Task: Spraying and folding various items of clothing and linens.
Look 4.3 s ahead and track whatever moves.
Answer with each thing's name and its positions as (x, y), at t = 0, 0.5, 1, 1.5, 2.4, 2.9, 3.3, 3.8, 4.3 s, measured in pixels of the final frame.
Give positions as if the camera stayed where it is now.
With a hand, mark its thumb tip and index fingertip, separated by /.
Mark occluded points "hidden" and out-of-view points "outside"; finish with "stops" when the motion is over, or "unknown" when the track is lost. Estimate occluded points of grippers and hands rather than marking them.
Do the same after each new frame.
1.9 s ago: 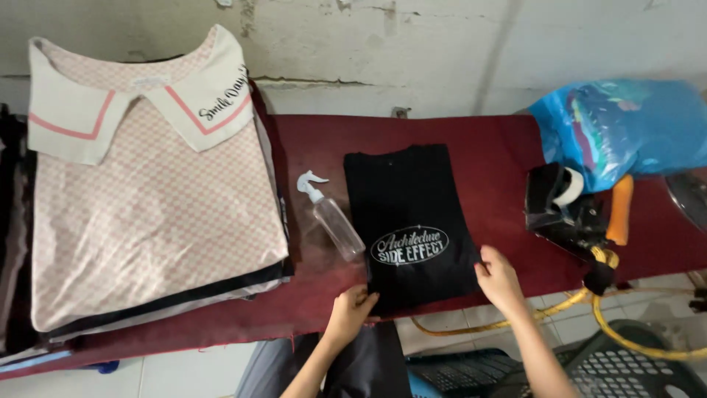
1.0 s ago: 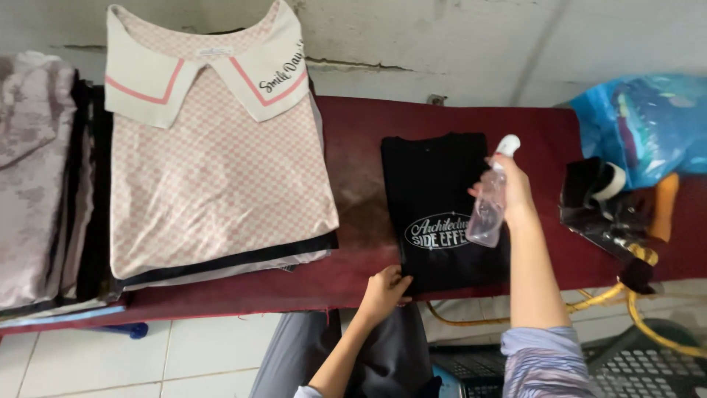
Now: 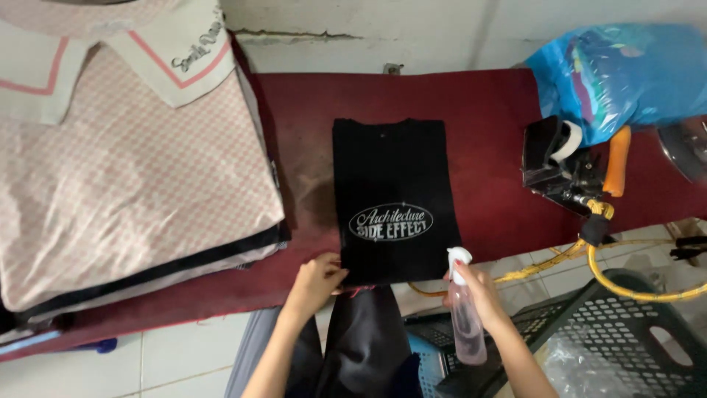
black printed T-shirt: (394, 202) (385, 215) (392, 201) (387, 206) (396, 205) (393, 206) (385, 219) (388, 215) (441, 261)
clear spray bottle: (465, 312) (470, 341) (484, 309) (432, 229) (491, 205) (476, 161) (468, 190) stops
left hand: (345, 266)/(339, 254) (345, 152)/(325, 137) (393, 251)/(405, 242) (388, 286)/(403, 273) (391, 283)/(405, 273) (390, 285)/(402, 275) (343, 162)/(337, 150) (336, 264)/(323, 264) (313, 269)/(302, 295)
right hand: (463, 265)/(449, 277) (497, 301)/(464, 294) (509, 270)/(477, 260) (416, 186)/(411, 205) (486, 159)/(469, 180) (475, 189)/(463, 158) (450, 165)/(450, 164) (437, 232)/(451, 213) (544, 246)/(528, 224)

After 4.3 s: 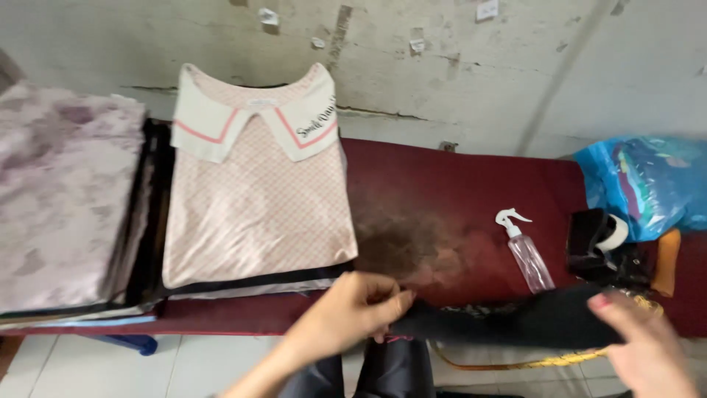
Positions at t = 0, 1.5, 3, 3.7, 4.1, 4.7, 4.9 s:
black printed T-shirt: (508, 318) (268, 175) (265, 187) stops
clear spray bottle: (526, 255) (526, 255) (526, 255) (536, 274) (409, 163) (379, 279) (421, 240)
left hand: (411, 297)/(394, 317) (189, 224)/(198, 236) (260, 224)/(233, 184) (178, 299)/(174, 289) (189, 300)/(189, 295) (187, 301)/(190, 296) (184, 303)/(184, 296)
right hand: (607, 328)/(591, 303) (361, 199)/(362, 222) (290, 245)/(287, 205) (520, 248)/(543, 228) (413, 103)/(392, 119) (334, 242)/(337, 256) (397, 197)/(390, 213)

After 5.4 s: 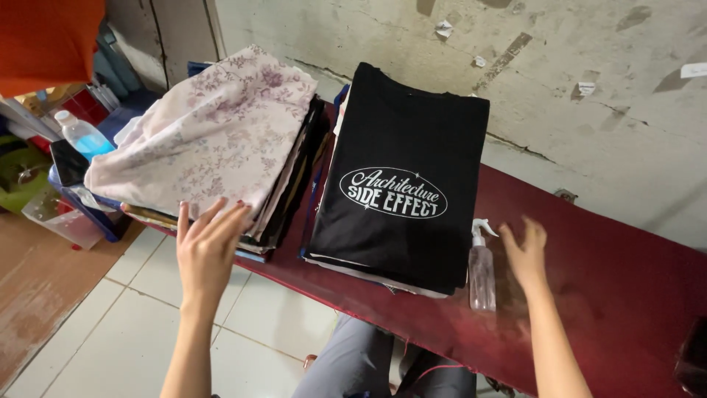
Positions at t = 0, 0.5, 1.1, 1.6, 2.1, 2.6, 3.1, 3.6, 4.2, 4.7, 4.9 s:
clear spray bottle: (482, 269) (482, 269) (482, 269) (482, 269) (508, 278) (478, 225) (486, 228) stops
pale pink floral cloth: (215, 138) (229, 191) (276, 304) (666, 340) (559, 324) (537, 324) (560, 322) (525, 394) outside (629, 318) (587, 295)
left hand: (241, 224)/(244, 206) (251, 275)/(253, 266) (182, 284)/(171, 236) (574, 311)/(574, 264) (502, 308)/(483, 269) (468, 268)/(458, 229) (489, 286)/(482, 248) (489, 397)/(490, 311) outside (611, 251)/(631, 225) (516, 275)/(508, 252)
right hand: (501, 231)/(521, 220) (308, 280)/(283, 272) (387, 345)/(363, 313) outside outside (605, 394)/(602, 397) (649, 345)/(653, 344) outside outside outside (655, 364)/(653, 361)

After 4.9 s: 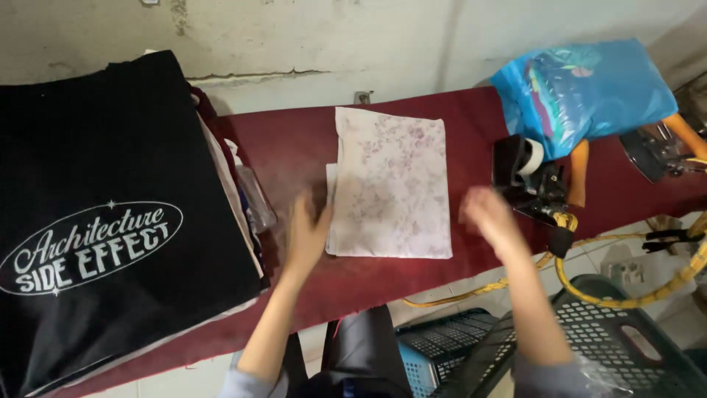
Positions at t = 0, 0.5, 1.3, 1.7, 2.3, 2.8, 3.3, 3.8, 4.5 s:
clear spray bottle: (252, 192) (252, 192) (252, 192) (252, 192) (262, 182) (396, 294) (417, 331) (415, 246) (419, 332)
pale pink floral cloth: (391, 185) (398, 219) (393, 178) (374, 216) (376, 210) (364, 218) stops
left hand: (330, 207)/(312, 190) (353, 267)/(353, 264) (331, 233)/(312, 201) (326, 286)/(314, 268) (324, 289)/(316, 275) (321, 292)/(317, 278) (320, 286)/(317, 273) stops
right hand: (469, 201)/(469, 197) (478, 261)/(469, 257) (490, 227)/(485, 226) (418, 243)/(428, 232) (267, 178)/(265, 144) (432, 274)/(430, 241) (438, 303)/(446, 272) (443, 197)/(432, 196) (441, 285)/(425, 290)

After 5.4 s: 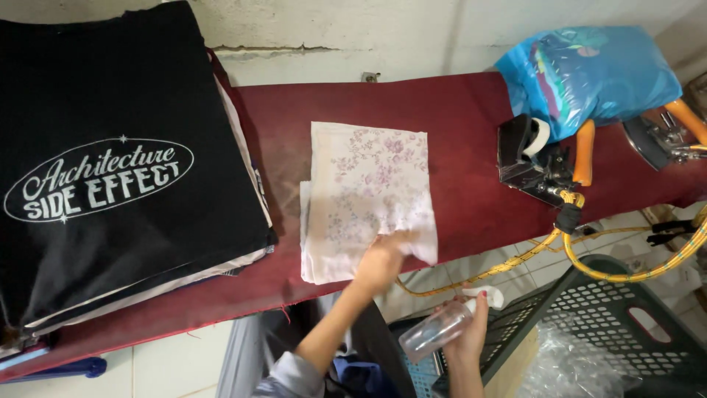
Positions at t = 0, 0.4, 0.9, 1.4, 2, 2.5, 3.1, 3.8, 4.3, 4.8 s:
clear spray bottle: (447, 325) (378, 276) (384, 270) (476, 237) (421, 165) (448, 177) (448, 177) (448, 177) (451, 178) (443, 195)
pale pink floral cloth: (368, 199) (337, 185) (338, 187) (375, 203) (375, 203) (373, 202) (409, 201) (397, 110) (357, 182) (355, 191)
left hand: (398, 251)/(407, 234) (295, 188)/(317, 181) (302, 189)/(323, 183) (383, 274)/(384, 259) (327, 294)/(329, 287) (332, 267)/(332, 277) (358, 256)/(392, 250) (343, 125)/(310, 91) (312, 257)/(298, 252) (311, 263)/(306, 259)
right hand: (484, 294)/(465, 283) (377, 239)/(368, 237) (390, 217)/(375, 240) (476, 196)/(463, 198) (401, 138)/(407, 143) (361, 262)/(357, 206) (476, 161)/(457, 146) (469, 118)/(459, 100) (436, 190)/(449, 161) (435, 158)/(433, 164)

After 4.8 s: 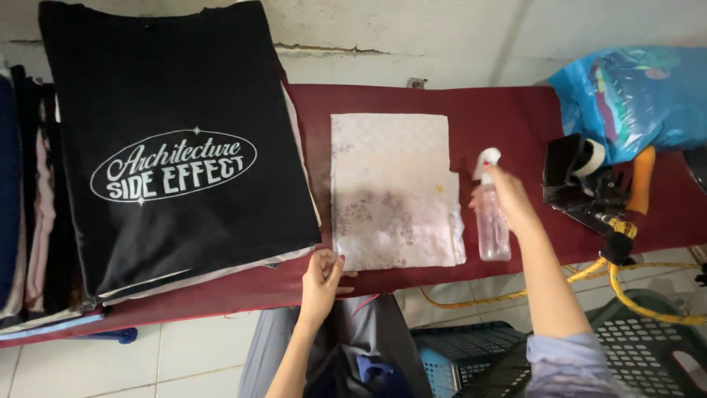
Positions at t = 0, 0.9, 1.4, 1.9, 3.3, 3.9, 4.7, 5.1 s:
clear spray bottle: (492, 210) (485, 225) (436, 216) stops
pale pink floral cloth: (394, 192) (399, 190) (397, 186) (421, 169) (167, 110) (183, 136) (187, 143) (187, 143)
left hand: (341, 261)/(337, 256) (346, 260)/(342, 250) (346, 250)/(343, 244) (355, 261)/(388, 268) (36, 220)/(20, 193) (68, 260)/(48, 233) (137, 56)/(95, 21) (143, 58)/(91, 25)
right hand: (486, 168)/(481, 174) (480, 186)/(470, 200) (365, 263)/(366, 219) (462, 175)/(455, 160) (303, 159)/(299, 165) (308, 213)/(310, 217) (156, 56)/(160, 18) (169, 40)/(194, 9)

